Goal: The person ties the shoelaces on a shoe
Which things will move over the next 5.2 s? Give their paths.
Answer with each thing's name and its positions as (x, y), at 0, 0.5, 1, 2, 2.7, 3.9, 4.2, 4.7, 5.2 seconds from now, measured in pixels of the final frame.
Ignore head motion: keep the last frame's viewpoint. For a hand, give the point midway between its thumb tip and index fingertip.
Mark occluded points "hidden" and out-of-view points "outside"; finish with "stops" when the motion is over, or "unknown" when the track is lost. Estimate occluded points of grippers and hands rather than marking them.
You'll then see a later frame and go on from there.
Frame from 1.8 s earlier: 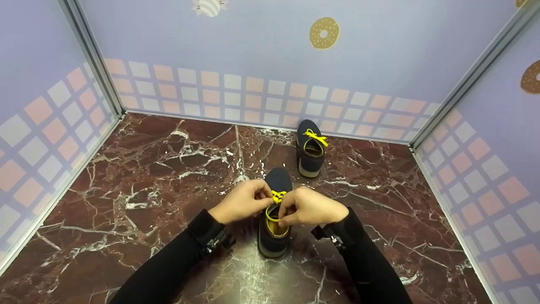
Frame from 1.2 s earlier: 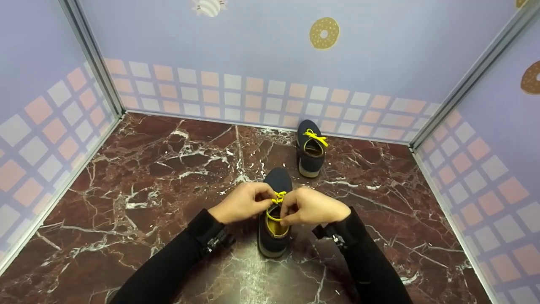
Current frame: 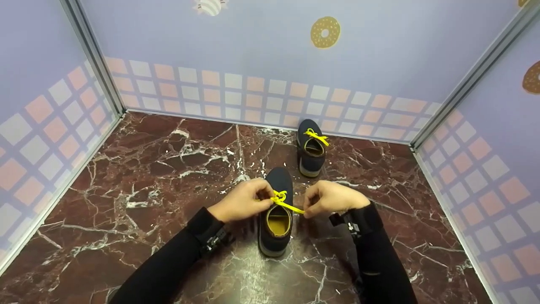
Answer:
right hand: (303, 212) (286, 205) (284, 208) (287, 195) (289, 201) (292, 195) (290, 193) (282, 191) (282, 189)

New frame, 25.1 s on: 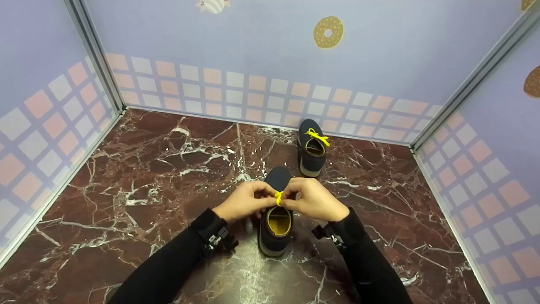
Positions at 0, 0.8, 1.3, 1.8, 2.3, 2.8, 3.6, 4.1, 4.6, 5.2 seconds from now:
right hand: (279, 199) (286, 198) (288, 197) (289, 196) (287, 196) (286, 195) (288, 195) (288, 194) (284, 194) (289, 193)

